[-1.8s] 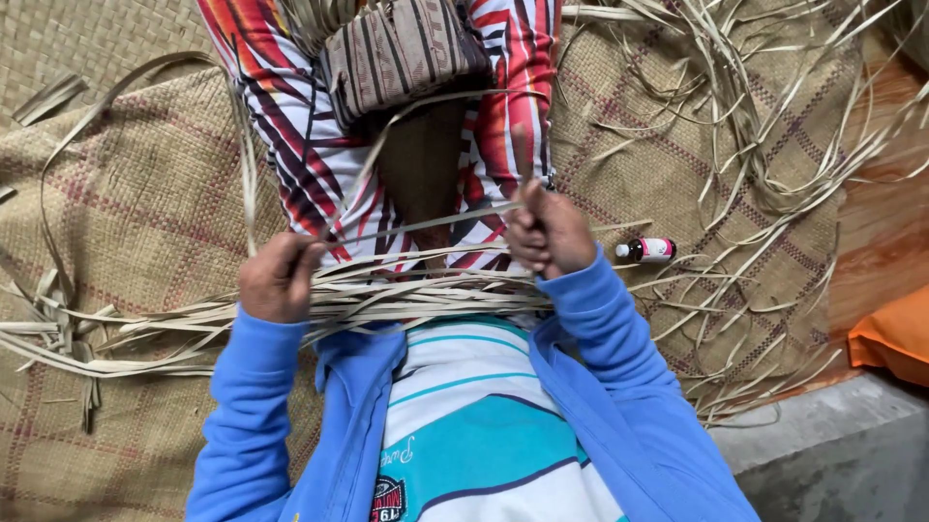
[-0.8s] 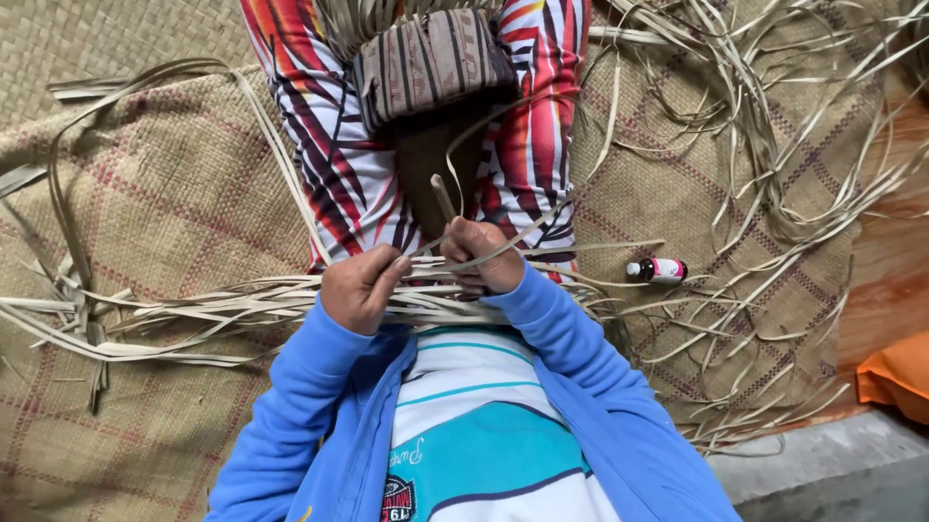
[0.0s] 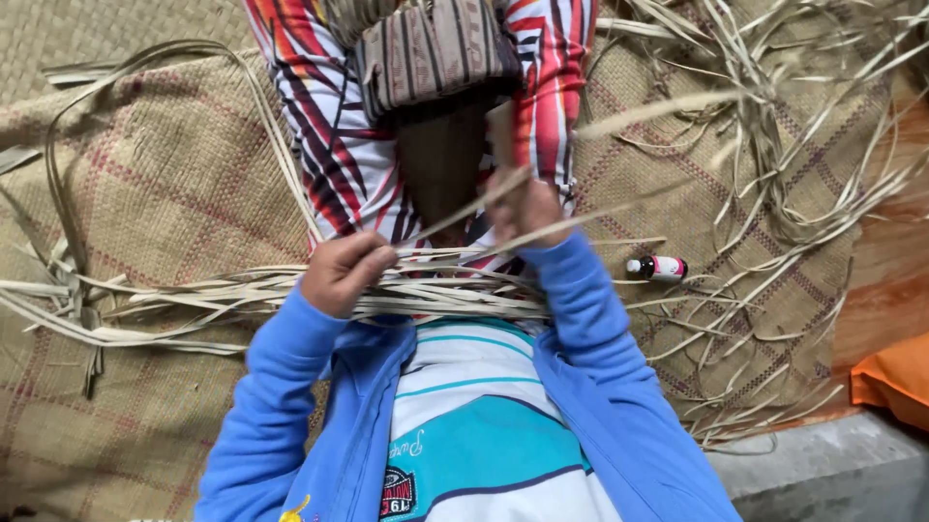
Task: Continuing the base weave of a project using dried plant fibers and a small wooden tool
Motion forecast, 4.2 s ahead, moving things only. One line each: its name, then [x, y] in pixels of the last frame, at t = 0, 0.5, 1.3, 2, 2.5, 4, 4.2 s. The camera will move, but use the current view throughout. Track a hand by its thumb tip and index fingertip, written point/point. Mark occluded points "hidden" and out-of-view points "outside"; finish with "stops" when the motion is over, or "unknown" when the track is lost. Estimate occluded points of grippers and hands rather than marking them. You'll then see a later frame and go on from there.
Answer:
small flat wooden tool: [502, 152] [422, 217] [481, 255] [401, 210] [491, 153] [499, 193] [460, 204]
single dried fiber strip: [450, 219] [417, 254] [418, 169] [478, 173] [390, 252] [479, 246] [471, 268]
left hand: [389, 251]/[391, 269] [402, 254]/[393, 268] [325, 214]/[333, 230] [389, 264]/[382, 271] [300, 295]/[296, 296] [465, 244]/[460, 252] [465, 254]/[458, 269]
right hand: [522, 172]/[517, 166] [441, 219]/[452, 264] [476, 264]/[465, 298] [379, 235]/[379, 201] [475, 170]/[479, 159] [484, 206]/[472, 199] [456, 216]/[463, 218]

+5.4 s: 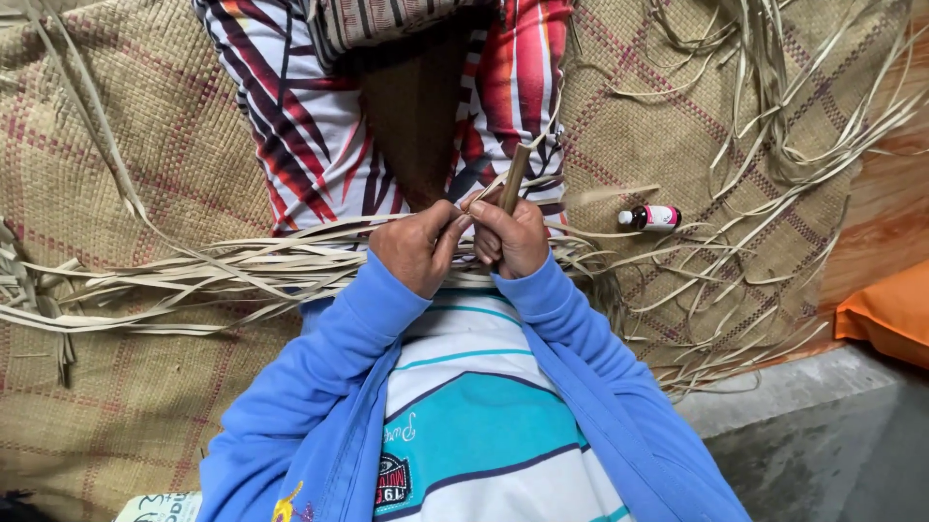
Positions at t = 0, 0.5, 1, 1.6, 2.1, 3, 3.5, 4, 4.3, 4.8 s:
small flat wooden tool: [512, 186] [583, 148] [718, 100] [433, 198] [570, 15] [442, 212] [499, 65] outside [534, 139] [480, 174]
single dried fiber strip: [476, 199] [495, 198] [507, 183] [541, 171] [500, 178] [538, 189] [481, 200] [485, 216] [468, 189] [534, 161]
left hand: [461, 220]/[459, 227] [464, 233]/[455, 244] [433, 240]/[429, 244] [442, 237]/[429, 259] [437, 272]/[439, 276] [429, 265]/[436, 261] [444, 272]/[442, 275] [407, 287]/[406, 300] [432, 237]/[427, 241] [455, 233]/[449, 239]
right hand: [475, 204]/[469, 204] [546, 148]/[541, 152] [703, 102]/[663, 100] [429, 198]/[449, 218] [569, 22]/[574, 52] [439, 228]/[445, 234] [502, 82]/[507, 109] outside/[666, 15] [529, 147]/[505, 164] [473, 201]/[460, 218]

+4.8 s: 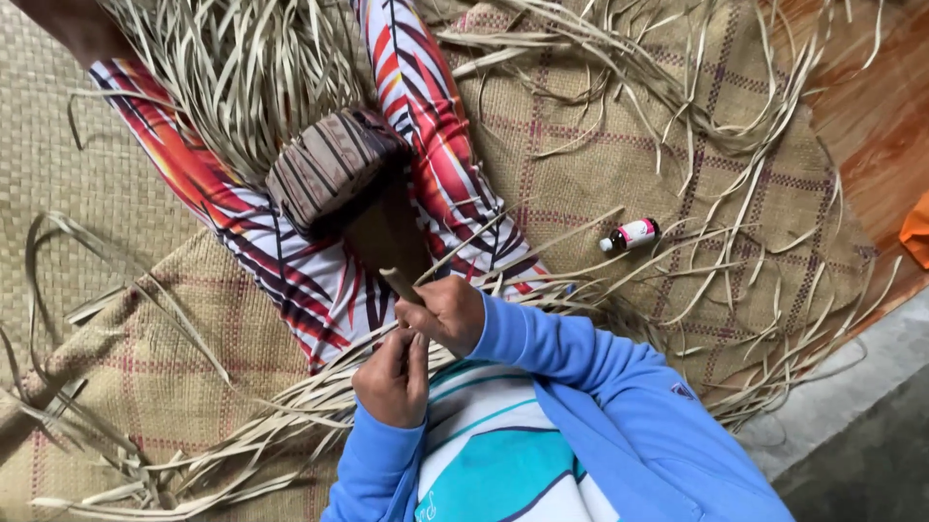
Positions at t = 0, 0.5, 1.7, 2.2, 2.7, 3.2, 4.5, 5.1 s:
small flat wooden tool: [405, 289] [406, 195] [389, 276] [473, 104] [461, 258] [496, 216] [543, 89] [385, 296]
single dried fiber strip: [450, 257] [433, 293] [409, 318] [444, 283] [433, 254] [438, 274] [420, 248] [407, 268]
left hand: [419, 335]/[417, 342] [413, 346]/[414, 354] [413, 332]/[414, 353] [403, 372]/[402, 384] [399, 315]/[404, 330] [404, 329]/[408, 345] [371, 350]/[373, 352] [378, 322]/[382, 331]
right hand: [402, 312]/[411, 324] [410, 201]/[433, 218] [386, 292]/[404, 280] [471, 107]/[475, 82] [435, 289]/[441, 284] [476, 210]/[458, 209] [535, 95]/[531, 111] [407, 306]/[412, 323]

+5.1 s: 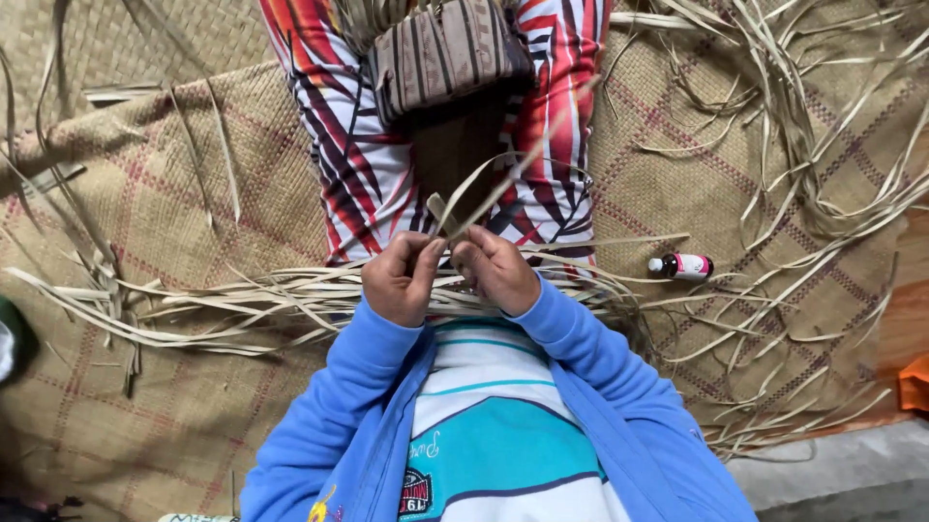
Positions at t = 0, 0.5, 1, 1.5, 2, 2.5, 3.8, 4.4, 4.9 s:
small flat wooden tool: [443, 218] [497, 198] [608, 189] [529, 209] [457, 227] [460, 205] [750, 95] [449, 228] [499, 187]
single dried fiber strip: [486, 200] [453, 218] [456, 212] [421, 158] [475, 201] [453, 237] [463, 183] [466, 209] [458, 237]
left hand: [440, 240]/[438, 251] [391, 238]/[392, 241] [322, 207]/[316, 216] [337, 214]/[330, 217] [421, 243]/[421, 247] [428, 248]/[433, 252] [328, 234]/[334, 233] [407, 249]/[412, 249] [408, 263]/[410, 264]
right hand: [461, 238]/[454, 257] [510, 203]/[511, 247] [622, 200]/[611, 246] [761, 201]/[715, 239] [465, 246]/[476, 265] [471, 212]/[475, 257] [771, 74]/[743, 98] [459, 245]/[472, 270] [509, 193]/[523, 237]

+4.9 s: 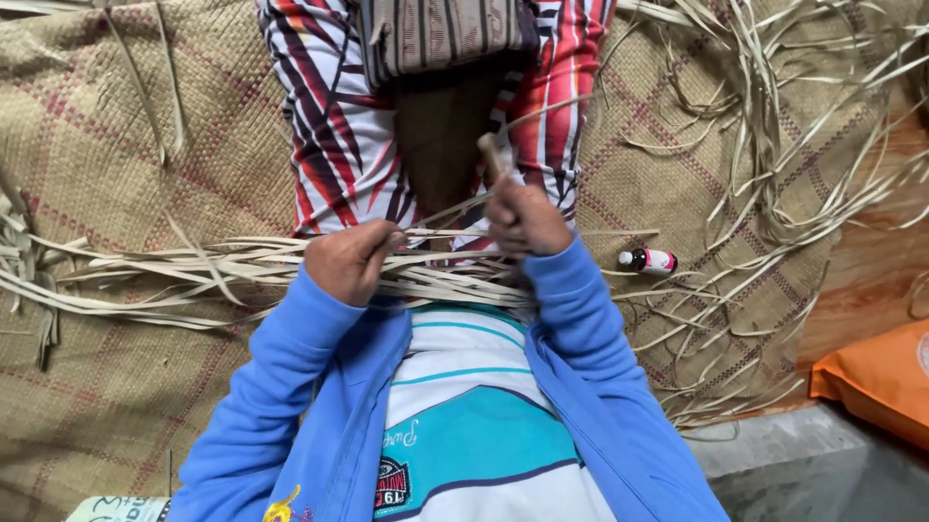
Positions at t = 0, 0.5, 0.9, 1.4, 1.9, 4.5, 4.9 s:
small flat wooden tool: [495, 162] [737, 119] [577, 160] [404, 205] [522, 164] hidden hidden
single dried fiber strip: [450, 210] [523, 172] [417, 150] [439, 192] [436, 206] hidden hidden
left hand: [397, 233]/[397, 234] [335, 210]/[336, 216] [327, 211]/[339, 218] [395, 226]/[401, 233] [351, 223]/[349, 222] [50, 254]/[26, 263] [157, 291]/[100, 206]
right hand: [505, 171]/[513, 218] [752, 125]/[715, 173] [640, 157]/[623, 203] [418, 222]/[428, 252] [540, 173]/[533, 225] unknown

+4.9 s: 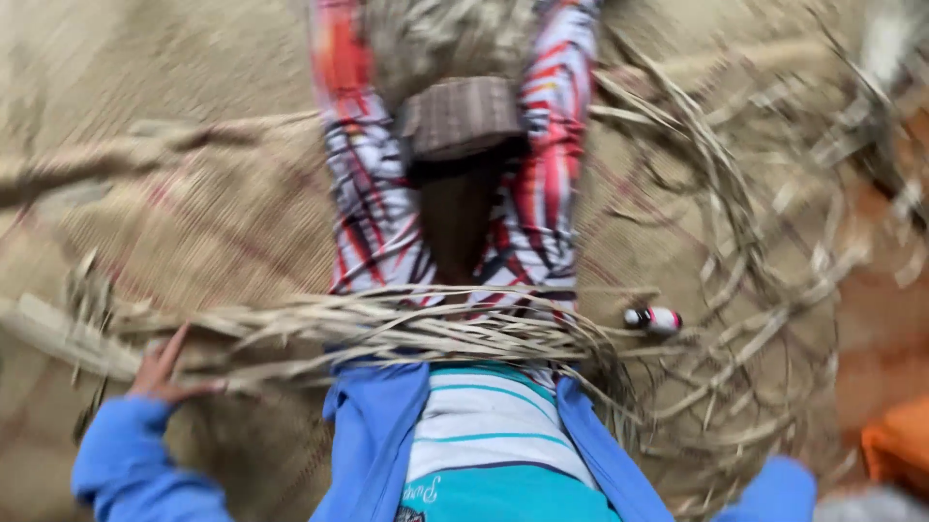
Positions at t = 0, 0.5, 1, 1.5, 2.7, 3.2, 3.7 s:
small flat wooden tool: hidden [698, 207] [700, 84] [743, 118] [695, 232] [737, 231] [681, 231]
long dried fiber strands: hidden [693, 108] [722, 128] [727, 109] hidden [624, 184] [635, 226]
left hand: [222, 385]/[190, 313] [425, 213]/[369, 155] [457, 207]/[448, 151] [488, 200]/[470, 160] unknown
right hand: [810, 356]/[810, 348] [705, 208]/[704, 201] [695, 93]/[711, 86] [742, 119]/[747, 110] [696, 247]/[698, 231] [735, 236]/[745, 220] [677, 234]/[674, 226]

